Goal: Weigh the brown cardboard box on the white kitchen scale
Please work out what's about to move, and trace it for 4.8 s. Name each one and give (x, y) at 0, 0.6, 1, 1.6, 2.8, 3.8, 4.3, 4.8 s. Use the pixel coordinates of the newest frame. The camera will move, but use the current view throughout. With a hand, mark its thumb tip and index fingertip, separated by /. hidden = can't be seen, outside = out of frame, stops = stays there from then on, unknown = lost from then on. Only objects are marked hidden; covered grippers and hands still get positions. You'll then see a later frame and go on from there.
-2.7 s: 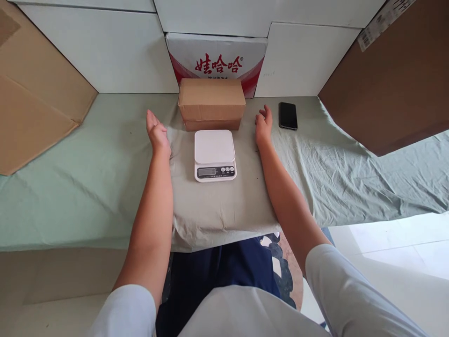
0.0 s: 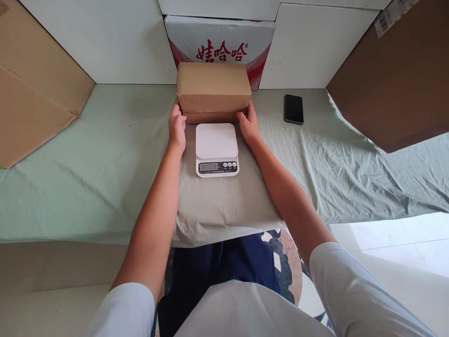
small brown cardboard box: (213, 92) (211, 79) (214, 108) (213, 118) (216, 119) stops
left hand: (188, 115)/(186, 102) (183, 104)/(180, 93) (182, 155)/(177, 126) (185, 163)/(180, 135) (179, 163)/(170, 129) (164, 162)/(153, 129) (163, 159)/(154, 129) (165, 156)/(161, 128)
right hand: (234, 112)/(239, 96) (234, 102)/(239, 83) (247, 143)/(247, 118) (244, 150)/(246, 127) (257, 143)/(259, 120) (266, 135)/(261, 126) stops

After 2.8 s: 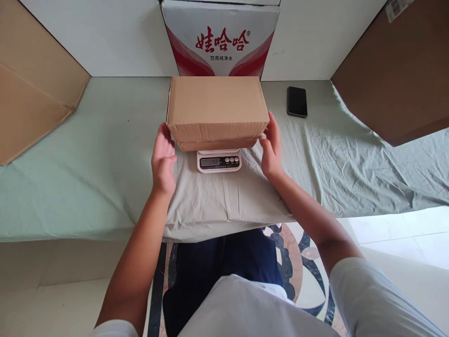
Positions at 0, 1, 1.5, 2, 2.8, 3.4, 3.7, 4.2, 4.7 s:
small brown cardboard box: (217, 112) (218, 113) (218, 113) (218, 113) (218, 113) (218, 113) (218, 113) (220, 54) (216, 84)
left hand: (180, 158)/(169, 123) (164, 157)/(152, 124) (163, 155)/(153, 124) (165, 151)/(160, 123) (167, 151)/(162, 121) (169, 152)/(164, 121) (182, 157)/(181, 129) (175, 96)/(173, 91) (186, 96)/(194, 97)
right hand: (260, 137)/(262, 113) (269, 129)/(263, 119) (271, 128)/(263, 119) (269, 127)/(262, 121) (268, 128)/(257, 127) (268, 127)/(257, 127) (261, 132)/(252, 127) (249, 100)/(255, 87) (235, 98)/(242, 92)

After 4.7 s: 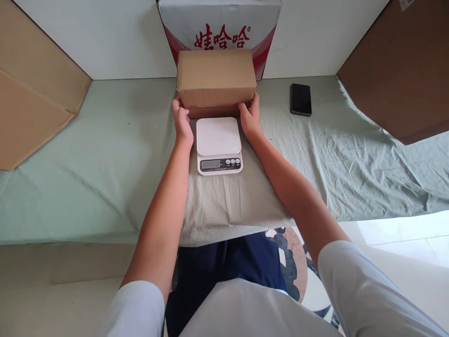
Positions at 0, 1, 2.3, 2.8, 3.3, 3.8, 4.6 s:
small brown cardboard box: (216, 83) (216, 87) (215, 87) (217, 88) (216, 88) (216, 82) (219, 107)
left hand: (186, 96)/(194, 97) (146, 105)/(142, 96) (183, 103)/(188, 97) (180, 100)/(185, 96) (186, 103)/(190, 100) (183, 97)/(188, 92) (178, 159)/(179, 135)
right hand: (236, 97)/(243, 91) (261, 102)/(263, 90) (243, 95)/(244, 91) (249, 95)/(245, 93) (246, 100)/(244, 96) (240, 96)/(244, 85) (249, 149)/(261, 122)

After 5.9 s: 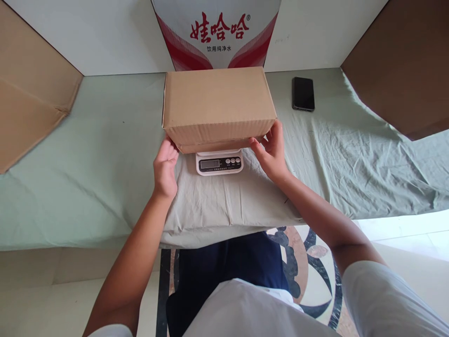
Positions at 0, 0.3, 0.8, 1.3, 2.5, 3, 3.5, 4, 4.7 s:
left hand: (179, 158)/(180, 129) (175, 155)/(171, 124) (160, 156)/(147, 123) (156, 156)/(144, 124) (157, 155)/(150, 125) (165, 154)/(169, 126) (165, 152)/(170, 127) (167, 153)/(172, 125) (166, 152)/(173, 125)
right hand: (249, 144)/(259, 119) (251, 144)/(261, 118) (275, 130)/(274, 116) (280, 124)/(273, 119) (278, 125)/(267, 116) (270, 136)/(261, 109) (253, 144)/(261, 113) (243, 151)/(258, 124) (227, 157)/(245, 142)

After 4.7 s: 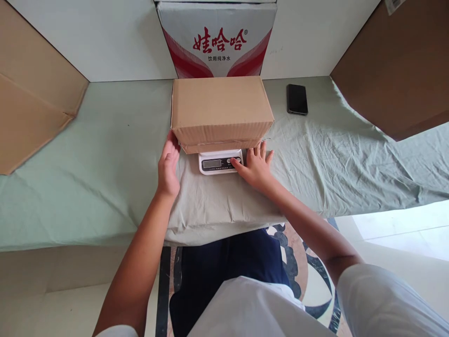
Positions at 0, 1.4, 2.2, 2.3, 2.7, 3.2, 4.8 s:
small brown cardboard box: (221, 114) (221, 114) (219, 114) (220, 114) (219, 114) (221, 109) (212, 89)
left hand: (173, 151)/(177, 127) (175, 151)/(180, 129) (174, 152)/(180, 130) (174, 152)/(180, 131) (175, 151)/(181, 131) (175, 151)/(180, 132) (162, 92)/(180, 99)
right hand: (228, 158)/(244, 143) (270, 113)/(255, 114) (267, 119)/(257, 127) (268, 119)/(258, 127) (270, 117)/(257, 124) (276, 119)/(256, 117) (253, 91)/(242, 94)

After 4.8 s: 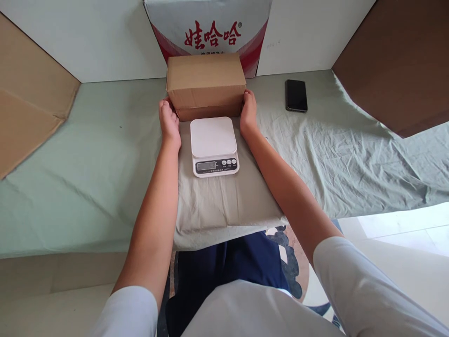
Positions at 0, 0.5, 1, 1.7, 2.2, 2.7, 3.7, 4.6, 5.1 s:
small brown cardboard box: (206, 87) (206, 86) (199, 63) (213, 105) (212, 109) (210, 114) stops
left hand: (153, 92)/(173, 98) (169, 107)/(177, 100) (162, 105)/(159, 87) (172, 158)/(170, 144) (168, 157)/(170, 137) (167, 155)/(166, 132) (153, 150)/(148, 129) (152, 147)/(152, 127) unknown
right hand: (248, 87)/(238, 91) (243, 94)/(236, 90) (228, 80)/(237, 65) (250, 144)/(254, 114) (248, 146)/(252, 117) (251, 141)/(255, 115) (270, 127)/(273, 119) (269, 125)/(268, 127) (274, 122)/(267, 111)

